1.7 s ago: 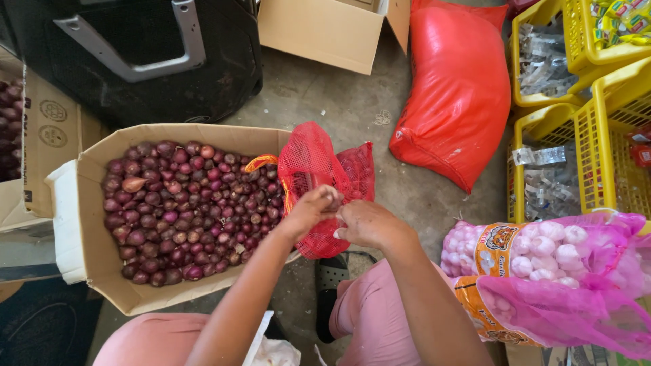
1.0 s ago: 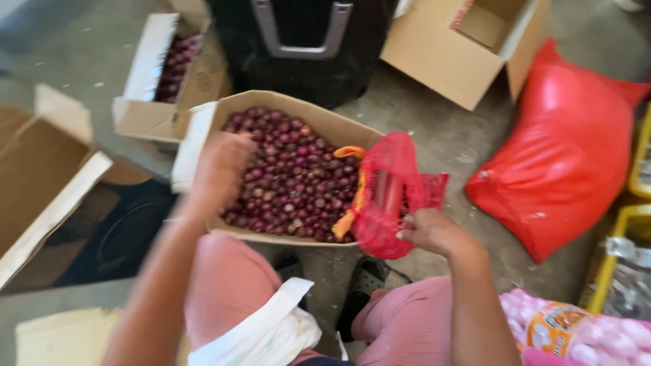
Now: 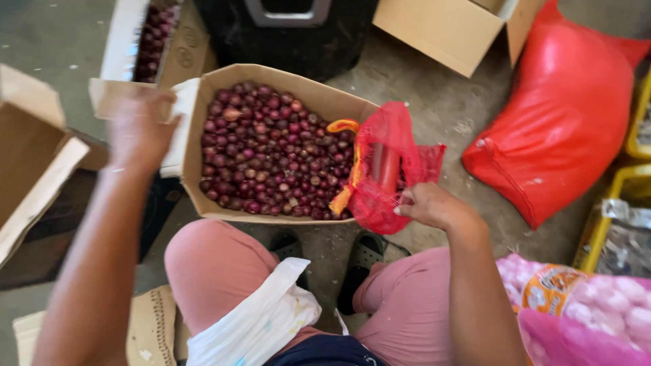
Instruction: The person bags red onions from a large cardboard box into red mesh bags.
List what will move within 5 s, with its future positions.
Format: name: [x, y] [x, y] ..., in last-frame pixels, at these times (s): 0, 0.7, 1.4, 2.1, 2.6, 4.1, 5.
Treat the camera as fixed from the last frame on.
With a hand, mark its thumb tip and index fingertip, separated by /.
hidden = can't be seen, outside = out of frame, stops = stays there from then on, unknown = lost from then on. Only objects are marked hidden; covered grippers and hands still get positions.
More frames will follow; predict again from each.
red mesh bag: [390, 168] [389, 156] stops
left hand: [178, 118]/[165, 102] [237, 157]/[212, 147] [274, 184]/[264, 171] [312, 181]/[306, 175] [395, 187]/[398, 183] [287, 203]/[286, 197] [384, 161]/[391, 170]

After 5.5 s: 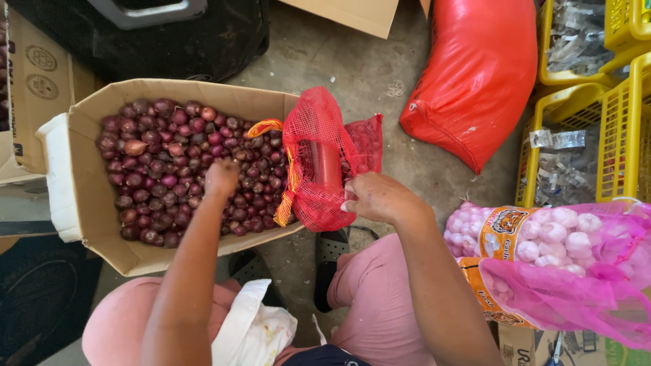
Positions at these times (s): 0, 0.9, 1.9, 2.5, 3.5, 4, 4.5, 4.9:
red mesh bag: [324, 159] [326, 161] [334, 165] [332, 168] [340, 169] [343, 165] [337, 170] [336, 170]
left hand: [237, 168]/[237, 166] [232, 195]/[231, 179] [340, 193]/[341, 180] [248, 211]/[244, 201] [310, 142]/[316, 141] [342, 199]/[349, 192] [264, 142]/[262, 145] [246, 214]/[248, 204]

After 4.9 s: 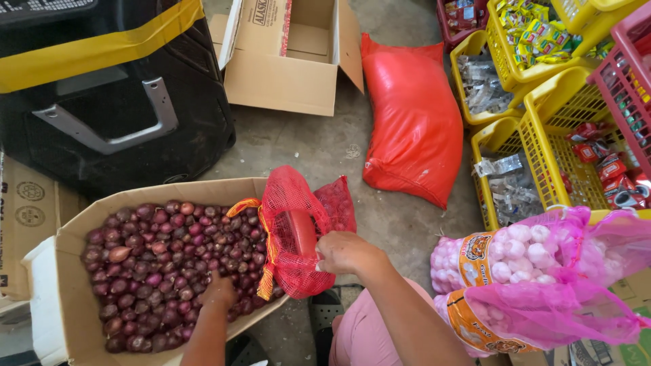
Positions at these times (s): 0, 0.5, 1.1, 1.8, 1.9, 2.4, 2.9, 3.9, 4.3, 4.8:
left hand: [232, 291]/[232, 280] [231, 287]/[222, 267] [229, 289]/[226, 278] [269, 221]/[269, 223] [292, 222]/[292, 221] [317, 254]/[322, 243] [237, 254]/[232, 252] [251, 270]/[253, 262] [260, 216]/[267, 206] [318, 255]/[324, 240]

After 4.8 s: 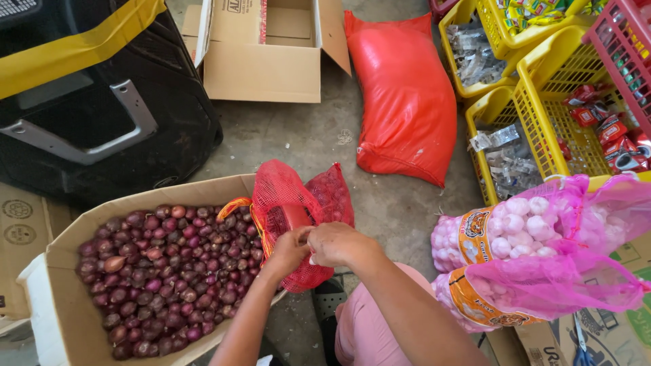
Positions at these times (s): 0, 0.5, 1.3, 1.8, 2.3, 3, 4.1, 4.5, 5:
left hand: [314, 246]/[319, 231] [259, 217]/[261, 211] [256, 282]/[242, 259] [266, 283]/[261, 275] [262, 214]/[263, 215] [307, 240]/[309, 228] [274, 293]/[265, 283] [257, 254]/[258, 241] [265, 213]/[270, 206]

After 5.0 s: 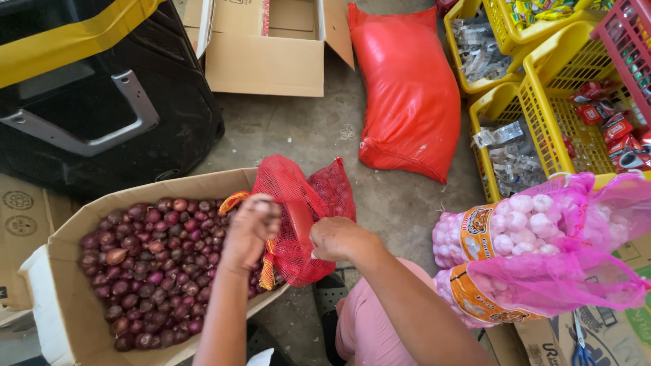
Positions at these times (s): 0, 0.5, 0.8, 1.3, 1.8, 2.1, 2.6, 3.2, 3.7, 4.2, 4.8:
left hand: [266, 208]/[270, 201] [316, 244]/[319, 230] [272, 214]/[276, 208] [264, 269]/[256, 268] [276, 286]/[273, 274] [274, 280]/[269, 272] [247, 203]/[237, 192] [276, 206]/[277, 198] [257, 273]/[248, 251] [249, 274]/[234, 257] [269, 285]/[264, 267]

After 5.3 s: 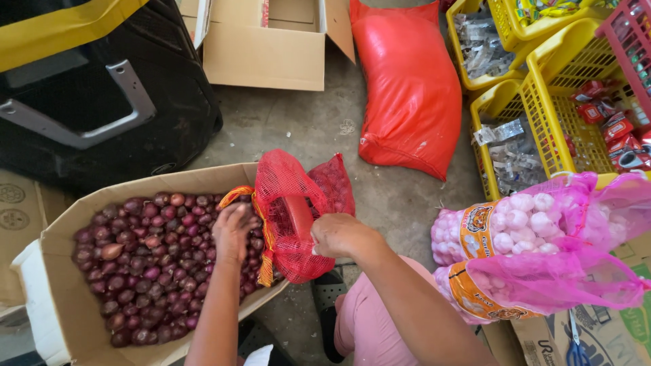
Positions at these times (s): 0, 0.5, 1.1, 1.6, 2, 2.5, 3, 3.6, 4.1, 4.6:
left hand: [243, 211]/[243, 207] [301, 218]/[303, 211] [235, 258]/[229, 246] [239, 272]/[234, 267] [244, 276]/[236, 265] [250, 256]/[247, 254] [278, 202]/[277, 198] [277, 202]/[278, 197] [253, 259]/[246, 251] [260, 259]/[256, 251]

